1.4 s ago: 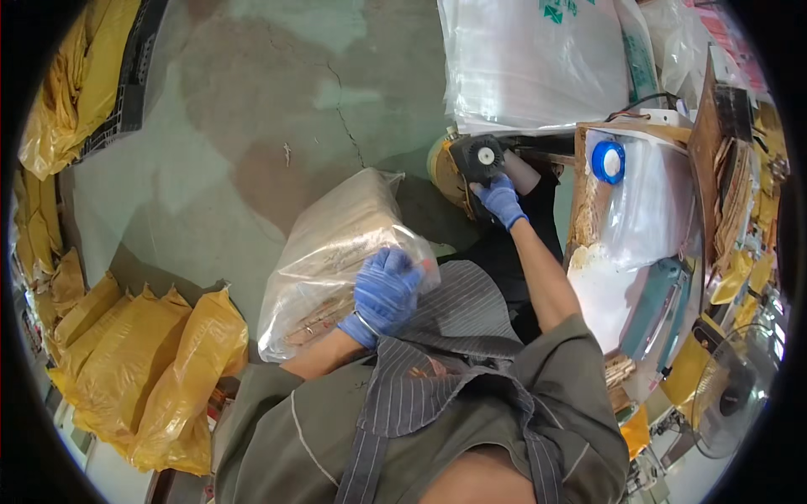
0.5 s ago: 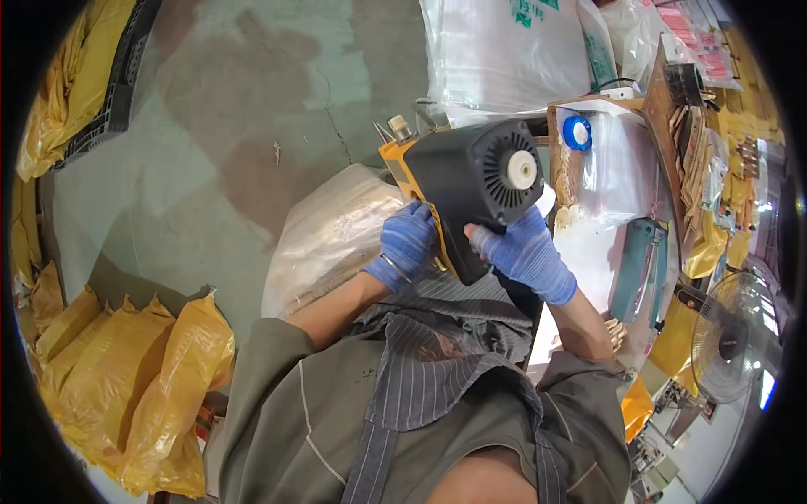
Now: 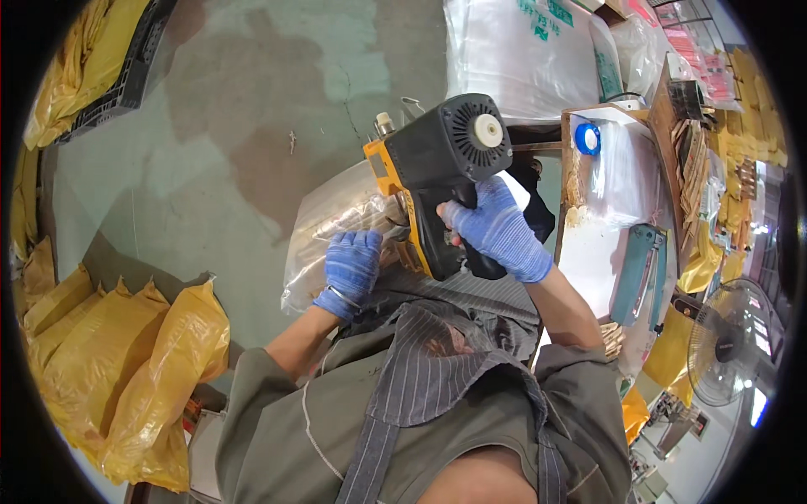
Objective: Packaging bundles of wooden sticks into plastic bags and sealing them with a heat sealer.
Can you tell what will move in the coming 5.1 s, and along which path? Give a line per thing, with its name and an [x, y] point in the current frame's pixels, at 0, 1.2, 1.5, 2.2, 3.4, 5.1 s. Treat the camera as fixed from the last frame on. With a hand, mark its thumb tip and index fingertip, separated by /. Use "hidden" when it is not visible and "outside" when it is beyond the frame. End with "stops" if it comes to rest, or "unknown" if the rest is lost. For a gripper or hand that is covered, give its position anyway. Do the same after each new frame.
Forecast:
black and yellow handheld bag stitching machine: [435, 176] [280, 236] [276, 248] [471, 153] [542, 185] [542, 185]
large clear bag filled with stick packs: [343, 233] [406, 206] [405, 219] [376, 219] outside outside
bundle of paper-sleeved wooden sticks: hidden hidden hidden hidden [598, 357] [618, 346]
left hand: [379, 253]/[373, 243] [264, 269]/[285, 253] [270, 270]/[287, 252] [298, 269]/[290, 273] [553, 251]/[569, 232] [621, 345]/[616, 337]
right hand: [446, 205]/[449, 194] [278, 280]/[282, 260] [269, 269]/[277, 274] [472, 156]/[480, 151] [611, 318]/[618, 331] [640, 347]/[647, 329]

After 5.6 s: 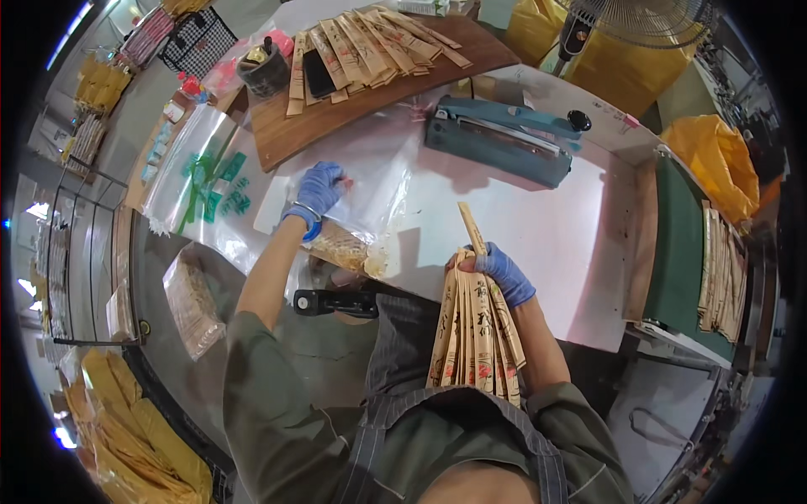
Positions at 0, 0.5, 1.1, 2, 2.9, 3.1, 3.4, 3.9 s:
bundle of paper-sleeved wooden sticks: [474, 321] [474, 322] [475, 349] [537, 266] [556, 253] [537, 219] [474, 212] [466, 217]
small clear plastic bag: [359, 183] [399, 198] [448, 208] [532, 274] [560, 237] [538, 215] [476, 207] [467, 216]
teal heat sealer: [501, 141] [501, 141] [501, 141] [501, 141] [501, 141] [492, 126] [504, 143] [507, 136]
left hand: [348, 183]/[344, 178] [406, 231]/[397, 242] [436, 229]/[456, 192] [491, 257]/[521, 226] [564, 221]/[561, 203] [530, 180]/[531, 175] [466, 182]/[461, 180] [314, 237]/[279, 247]
right hand: [467, 264]/[456, 264] [454, 258]/[449, 263] [469, 276]/[460, 279] [568, 323]/[571, 304] [591, 120]/[593, 118] [572, 91]/[573, 86] [576, 137]/[573, 133] [569, 157]/[582, 147]

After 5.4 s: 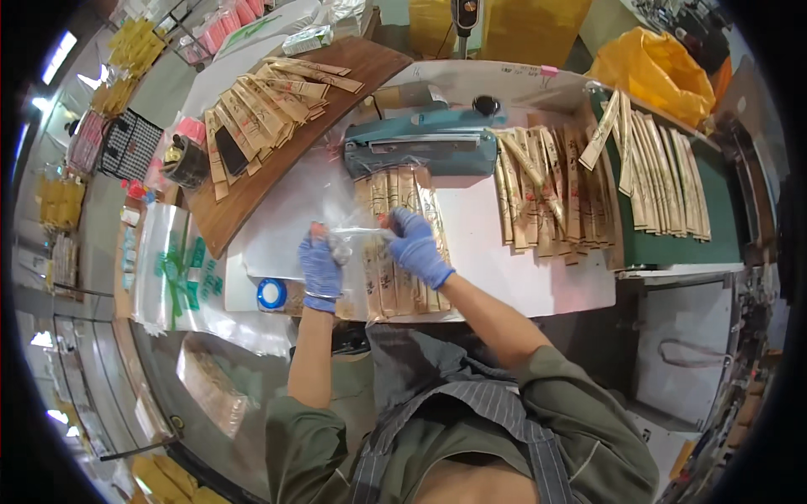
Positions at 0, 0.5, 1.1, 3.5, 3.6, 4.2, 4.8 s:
bundle of paper-sleeved wooden sticks: [552, 189] [552, 189] [545, 197] [506, 349] [518, 354] [510, 221] [505, 192]
small clear plastic bag: [347, 214] [388, 225] [388, 225] [511, 337] [524, 344] [510, 225] [498, 177]
left hand: [314, 227]/[320, 243] [487, 215]/[484, 202] [551, 147]/[510, 143] [475, 379]/[500, 370] [478, 375]/[507, 364] [502, 208]/[483, 190] [498, 155]/[490, 136]
right hand: [388, 227]/[392, 224] [661, 149]/[677, 150] [574, 145]/[589, 163] [541, 363]/[519, 348] [556, 372]/[537, 356] [565, 207]/[579, 184] [556, 93]/[543, 94]

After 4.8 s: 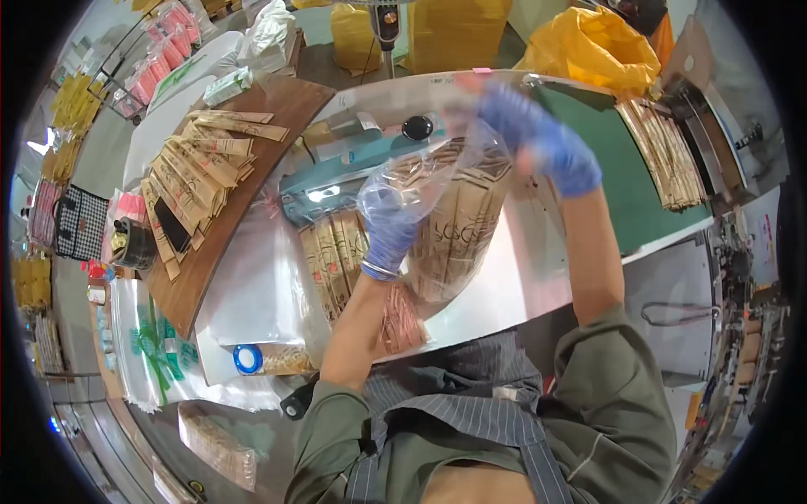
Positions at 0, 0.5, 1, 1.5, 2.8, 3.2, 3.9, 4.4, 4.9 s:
teal heat sealer: [347, 183] [347, 183] [364, 176] [356, 177] [364, 166] stops
bundle of paper-sleeved wooden sticks: [451, 220] [461, 254] [378, 265] [360, 285] stops
small clear plastic bag: [441, 208] [457, 235] [377, 260] [360, 285] stops
large clear plastic bag with green print: hidden hidden hidden [197, 365] [220, 367] [212, 368] [293, 452] [317, 438] [317, 435]
left hand: [438, 184]/[425, 165] [468, 219]/[454, 199] [353, 216]/[355, 213] [233, 379]/[230, 378] [255, 367]/[252, 367] [249, 370]/[248, 370] [331, 439]/[311, 433] [340, 427]/[334, 440] [303, 432]/[307, 431]
right hand: [490, 112]/[476, 115] [457, 102]/[460, 101] [424, 129]/[421, 127] [437, 134]/[438, 120] [378, 392]/[376, 388] [370, 385]/[370, 381] [319, 421]/[325, 420] [333, 425]/[342, 425] [329, 396]/[334, 393]

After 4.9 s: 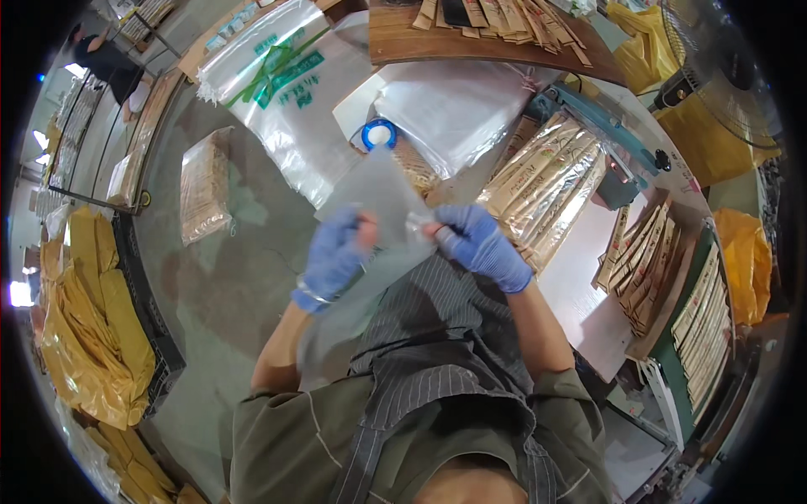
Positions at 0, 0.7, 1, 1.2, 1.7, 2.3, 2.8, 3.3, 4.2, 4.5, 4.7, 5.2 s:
bundle of paper-sleeved wooden sticks: hidden hidden hidden hidden hidden hidden hidden hidden [468, 223] [477, 203] [487, 227] [503, 211]
small clear plastic bag: hidden hidden hidden hidden hidden hidden hidden hidden [468, 223] [477, 203] [487, 227] [503, 211]
bundle of paper-sleeved wooden sticks: [542, 186] [542, 186] [542, 186] [542, 186] [542, 186] [542, 186] [542, 186] [538, 189] [495, 195] [545, 218] [545, 244] [550, 202]
small clear plastic bag: [542, 186] [542, 186] [542, 186] [542, 186] [542, 186] [542, 186] [542, 186] [538, 189] [495, 195] [545, 218] [545, 244] [550, 202]
large clear plastic bag with green print: [372, 246] [360, 245] [341, 296] [362, 250] [398, 269] [393, 281] [414, 293] [431, 295] [296, 271] [283, 265] [282, 267] [365, 230]
left hand: [375, 227]/[373, 232] [407, 216]/[369, 209] [373, 243]/[371, 254] [348, 237]/[348, 255] [346, 226]/[337, 202] [397, 210]/[411, 194] [345, 254]/[366, 242] [340, 270]/[349, 235] [357, 284]/[315, 253] [346, 297]/[334, 290] [303, 273]/[291, 265] [506, 244]/[496, 184]
right hand: [444, 226]/[447, 229] [429, 227]/[434, 224] [430, 232]/[434, 227] [439, 199]/[439, 195] [419, 305]/[395, 279] [394, 366]/[373, 349] [474, 350]/[459, 340] [556, 199]/[559, 201] [545, 235]/[523, 210] [567, 257]/[571, 237] [590, 275]/[569, 247] [571, 222]/[570, 222]

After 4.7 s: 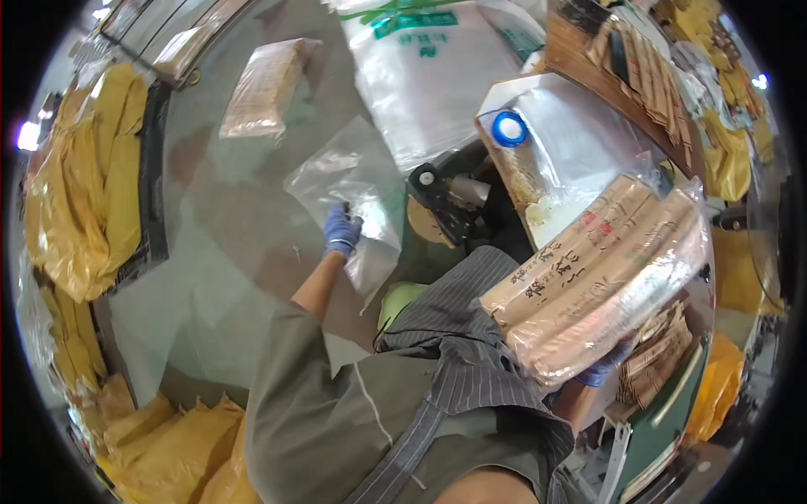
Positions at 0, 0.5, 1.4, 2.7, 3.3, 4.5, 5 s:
bundle of paper-sleeved wooden sticks: [570, 258] [588, 254] [615, 248] stops
small clear plastic bag: [570, 258] [588, 254] [615, 248] stops
bundle of paper-sleeved wooden sticks: [615, 296] [628, 264] [648, 305] stops
small clear plastic bag: [615, 296] [628, 264] [648, 305] stops
large clear plastic bag with green print: [353, 204] [425, 221] stops
bundle of paper-sleeved wooden sticks: [656, 359] [656, 359] [657, 341] [590, 342] [580, 326] [570, 355] [588, 377]
small clear plastic bag: hidden hidden hidden [577, 146] [592, 158] [639, 237] [618, 303]
left hand: [360, 217]/[349, 204] [576, 280]/[590, 226] [666, 338]/[674, 315] [573, 144]/[568, 139] [570, 159]/[561, 165] [593, 290]/[639, 299] [599, 306]/[601, 311]
right hand: [629, 335]/[620, 305] [624, 286]/[620, 284] [673, 347]/[669, 332] [635, 289]/[621, 279] [616, 253]/[604, 254] [622, 282]/[614, 262] [649, 343]/[665, 309]

